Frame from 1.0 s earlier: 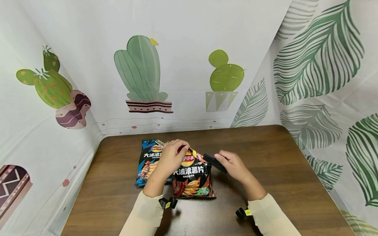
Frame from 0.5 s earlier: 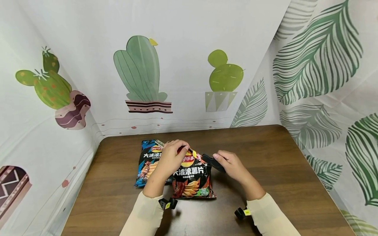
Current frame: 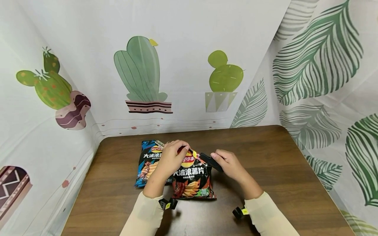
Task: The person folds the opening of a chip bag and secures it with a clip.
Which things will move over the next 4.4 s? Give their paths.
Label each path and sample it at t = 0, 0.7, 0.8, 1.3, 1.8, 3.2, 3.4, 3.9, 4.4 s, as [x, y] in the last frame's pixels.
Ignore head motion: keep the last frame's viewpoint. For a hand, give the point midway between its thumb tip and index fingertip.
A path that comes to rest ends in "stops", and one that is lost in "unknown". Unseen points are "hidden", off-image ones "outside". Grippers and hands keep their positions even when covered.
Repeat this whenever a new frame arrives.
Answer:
black bag clip: [211, 161] [209, 160] [208, 160] [205, 158] [204, 156] [201, 154] [201, 154] [204, 152] [208, 151]
left hand: [190, 148] [191, 148] [191, 148] [191, 148] [192, 148] [192, 146] [190, 144] [185, 142] [181, 141]
right hand: [217, 159] [214, 158] [213, 157] [210, 156] [209, 154] [206, 153] [206, 153] [209, 150] [213, 149]

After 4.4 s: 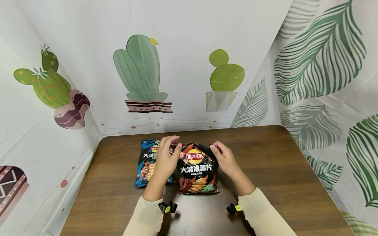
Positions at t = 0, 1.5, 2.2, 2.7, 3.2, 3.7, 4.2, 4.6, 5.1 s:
red and black chip bag: [197, 170] [200, 167] [201, 165] [202, 165] [202, 166] [202, 163] [202, 161] stops
black bag clip: [208, 151] [213, 149] [214, 148] [215, 147] [215, 148] [213, 145] stops
left hand: [182, 141] [189, 159] [190, 163] stops
right hand: [213, 149] [218, 148] [220, 146] [219, 146] [221, 151] [219, 161] [216, 159] stops

